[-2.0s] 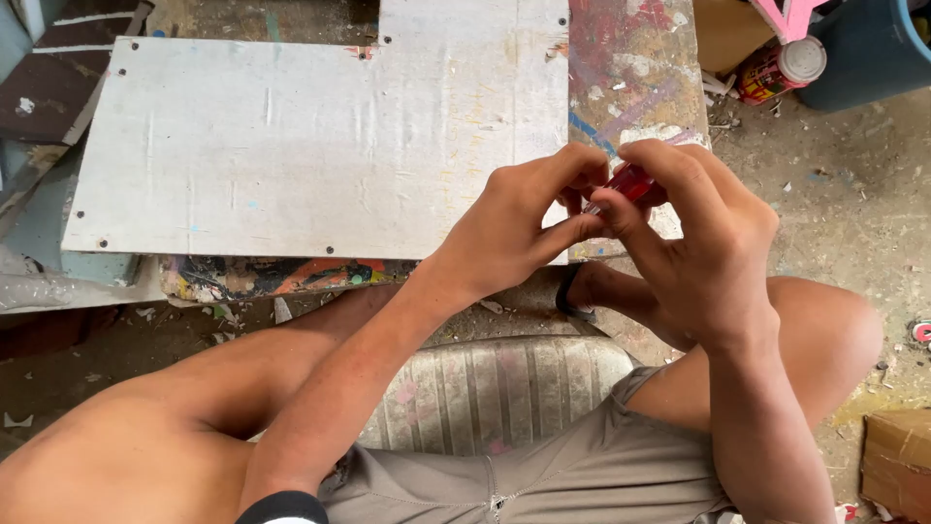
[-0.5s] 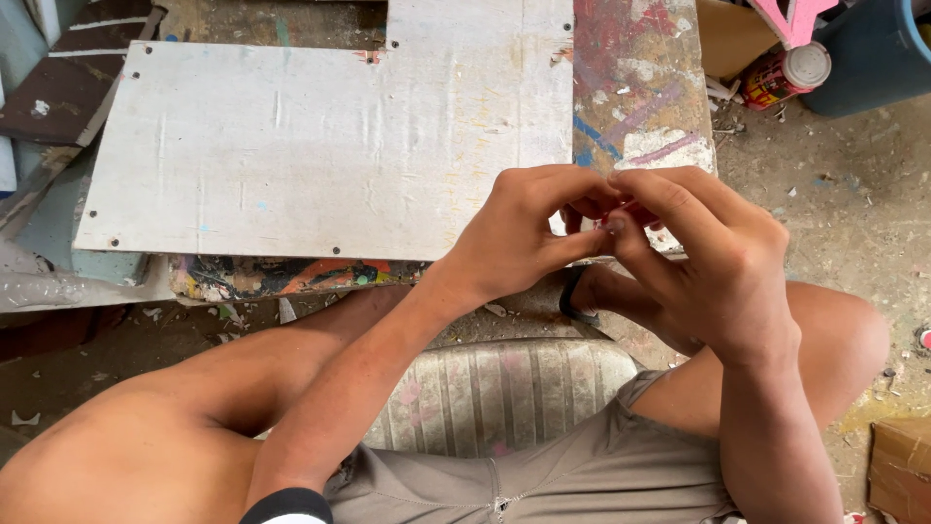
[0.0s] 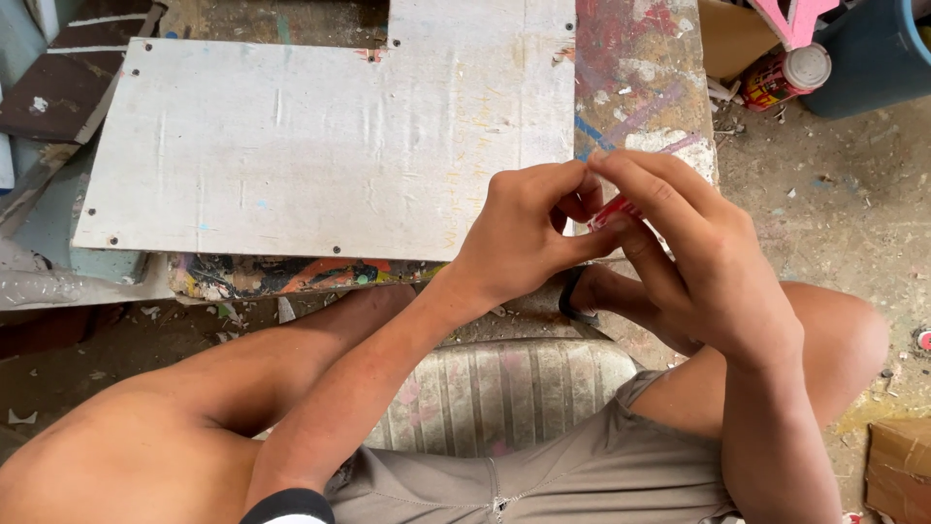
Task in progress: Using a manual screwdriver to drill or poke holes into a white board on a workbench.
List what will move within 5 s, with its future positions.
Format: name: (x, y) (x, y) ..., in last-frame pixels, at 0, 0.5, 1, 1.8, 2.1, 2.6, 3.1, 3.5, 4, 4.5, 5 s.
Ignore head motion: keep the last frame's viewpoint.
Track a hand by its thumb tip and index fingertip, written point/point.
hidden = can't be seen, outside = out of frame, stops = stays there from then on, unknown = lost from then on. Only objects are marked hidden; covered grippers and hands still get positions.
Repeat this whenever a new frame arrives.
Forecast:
left hand: (624, 224)/(583, 221) (615, 236)/(612, 221) (608, 242)/(612, 239) (617, 226)/(561, 220) (600, 237)/(623, 227) (623, 240)/(591, 226) (617, 242)/(576, 225) (622, 238)/(596, 212) (615, 228)/(583, 224) (612, 233)/(593, 221) (609, 246)/(591, 220)
right hand: (581, 260)/(599, 165) (601, 201)/(631, 180) (596, 251)/(606, 202) (605, 211)/(641, 207) (614, 210)/(636, 207) (578, 245)/(662, 262) (587, 248)/(609, 220) (611, 237)/(618, 195) (610, 229)/(639, 185) (583, 234)/(619, 203) (597, 217)/(642, 184)

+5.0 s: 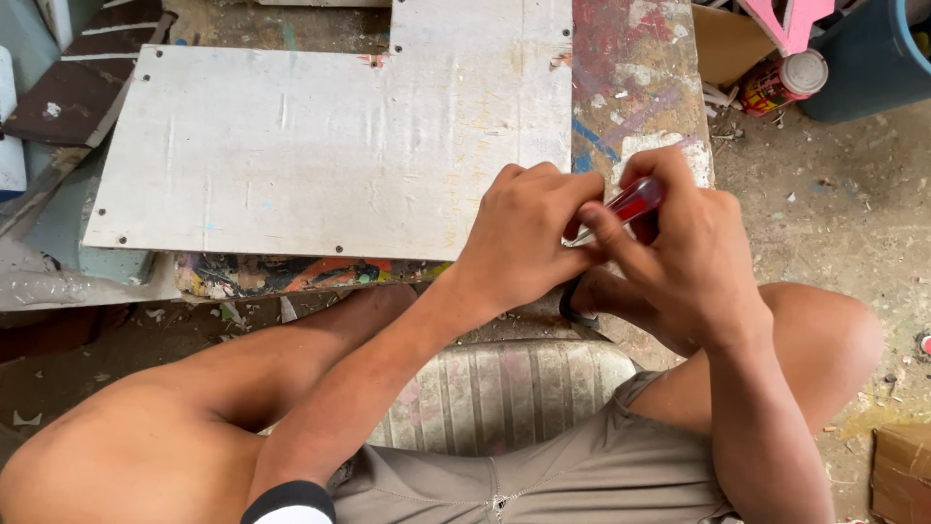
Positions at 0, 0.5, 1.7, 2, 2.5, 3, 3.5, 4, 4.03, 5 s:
red-handled screwdriver: (620, 208) (616, 224) (617, 223) (614, 217) (621, 223) (617, 234) (605, 196) (486, 149) stops
left hand: (602, 243)/(584, 217) (608, 243)/(580, 226) (596, 245)/(631, 237) (610, 261)/(636, 200) (611, 244)/(642, 228) (626, 247)/(602, 230) (608, 226)/(638, 189) (498, 163)/(491, 132) (500, 164)/(492, 132) (505, 157)/(492, 132)
right hand: (590, 215)/(633, 183) (586, 236)/(618, 192) (592, 222)/(637, 173) (587, 217)/(615, 189) (593, 222)/(634, 185) (585, 252)/(636, 193) (616, 220)/(659, 165) (554, 243)/(584, 260) (554, 242)/(584, 260) (561, 252)/(580, 262)

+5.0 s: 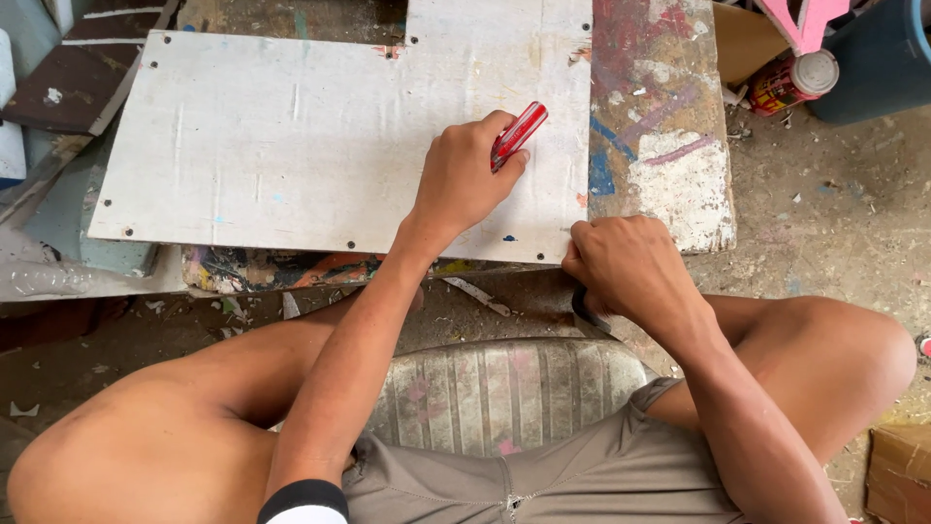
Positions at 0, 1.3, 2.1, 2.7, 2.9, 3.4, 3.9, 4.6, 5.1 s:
red-handled screwdriver: (509, 144) (621, 150) (621, 186) (655, 202) (619, 215) (641, 217) (657, 217) (660, 231) (667, 231)
left hand: (525, 152)/(512, 127) (640, 160)/(652, 144) (661, 203)/(638, 170) (667, 224)/(668, 188) (676, 241)/(608, 205) (669, 236)/(657, 199) (652, 241)/(674, 214) (639, 250)/(689, 218) (646, 254)/(638, 235)
right hand: (578, 250)/(597, 260) (612, 222)/(627, 232) (665, 196)/(669, 204) (725, 228)/(722, 157) (663, 255)/(679, 190) (619, 231)/(668, 213) (630, 227)/(711, 268) (652, 248)/(700, 239) (640, 223)/(693, 203)

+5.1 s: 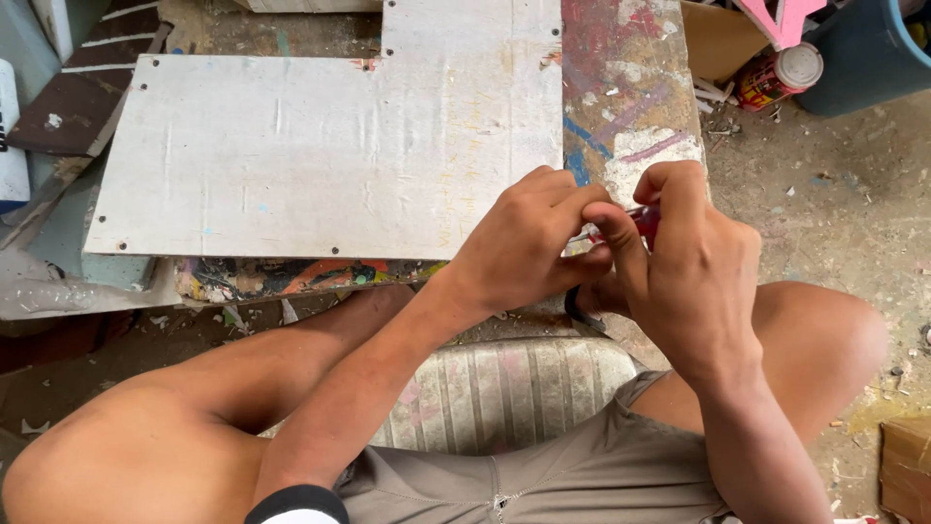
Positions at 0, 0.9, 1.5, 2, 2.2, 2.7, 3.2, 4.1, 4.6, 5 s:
red-handled screwdriver: (626, 223) (608, 197) (597, 181) (598, 191) (597, 200) (607, 184) (606, 189) (633, 181) (621, 201) (591, 210)
left hand: (609, 247)/(599, 228) (585, 243)/(571, 221) (537, 246)/(547, 247) (550, 244)/(552, 251) (549, 251)/(559, 248) (559, 250)/(545, 250) (563, 245)/(556, 244) (556, 243)/(551, 247) stops
right hand: (597, 216)/(650, 195) (653, 190)/(645, 162) (672, 126)/(609, 150) (650, 174)/(603, 161) (658, 158)/(581, 186) (676, 131)/(604, 178) (645, 135)/(607, 204) (729, 143)/(642, 176) (682, 166)/(624, 211) (622, 177)/(599, 175)

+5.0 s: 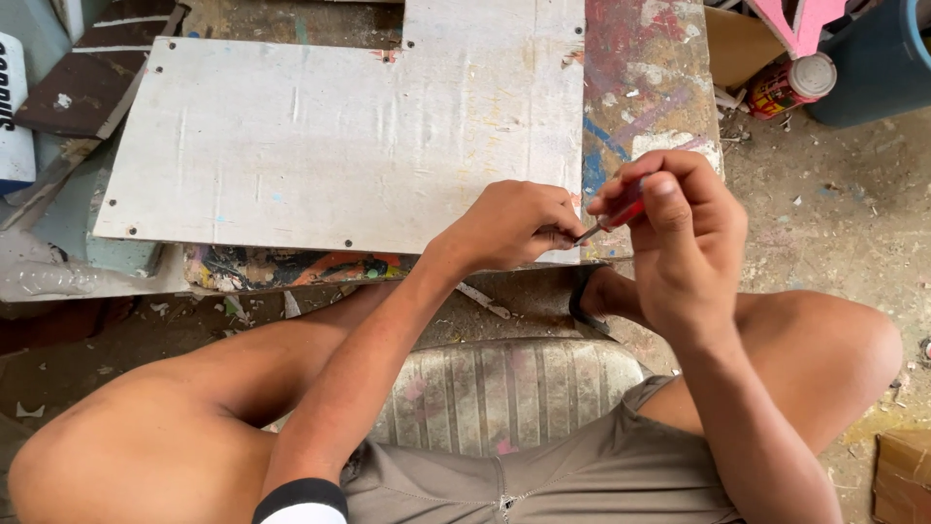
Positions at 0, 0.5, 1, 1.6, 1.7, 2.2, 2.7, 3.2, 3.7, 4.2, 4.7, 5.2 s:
red-handled screwdriver: (621, 213) (633, 204) (640, 206) (636, 191) (624, 195) (617, 229) (626, 220) (636, 214) (653, 204) (756, 212) (771, 219) (702, 198)
left hand: (569, 245)/(574, 249) (573, 245)/(575, 251) (573, 249)/(571, 251) (576, 248)/(574, 252) (575, 249)/(570, 253) (571, 252)/(578, 251) (576, 255)/(570, 249) (573, 250)/(573, 252) (572, 248)/(576, 250) (577, 247)/(550, 248) (572, 246)/(555, 258) (566, 251)/(561, 234)
right hand: (656, 180)/(630, 177) (686, 155)/(646, 173) (698, 161)/(671, 200) (696, 140)/(633, 209) (664, 151)/(610, 194) (649, 179)/(623, 203) (641, 171)/(609, 201) (707, 144)/(705, 186) (703, 149)/(686, 179) (807, 151)/(778, 199) (821, 158)/(798, 201) (698, 161)/(691, 180)

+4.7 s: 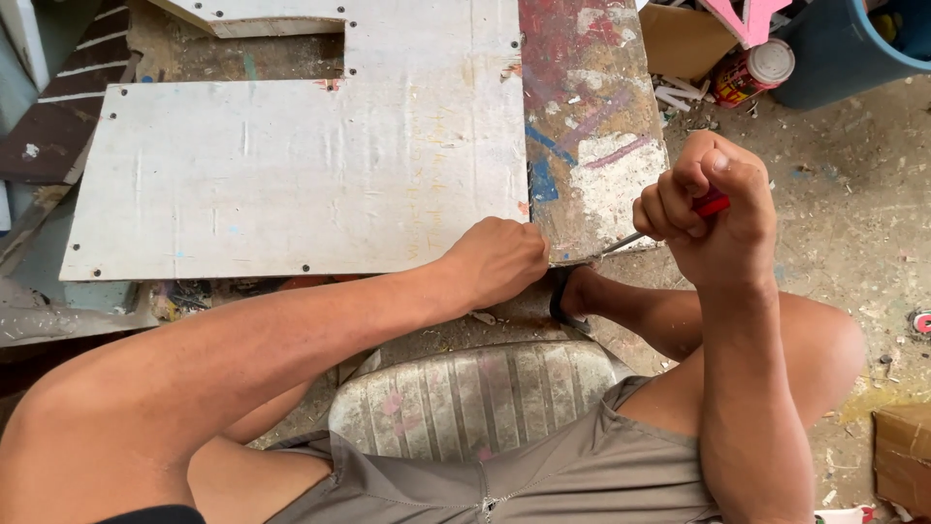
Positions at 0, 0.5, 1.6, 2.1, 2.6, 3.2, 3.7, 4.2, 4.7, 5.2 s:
red-handled screwdriver: (675, 218) (627, 200) (585, 188) (611, 175) (595, 180) (585, 190) (575, 212) (570, 212) (561, 211) (569, 186)
left hand: (528, 252)/(512, 264) (514, 258)/(509, 243) (546, 271)/(518, 224) (532, 215)/(547, 196) (532, 239)/(534, 233) (542, 239)/(537, 229) (538, 237)/(531, 240) (541, 244)/(551, 236) (541, 249)/(533, 245) (544, 251)/(543, 241)
right hand: (707, 159)/(701, 199) (619, 165)/(617, 183) (583, 213)/(595, 218) (597, 203)/(591, 194) (565, 206)/(563, 192) (556, 215)/(554, 198) (534, 232)/(550, 207) (572, 215)/(604, 196) (621, 214)/(578, 177) (581, 190)/(591, 161)

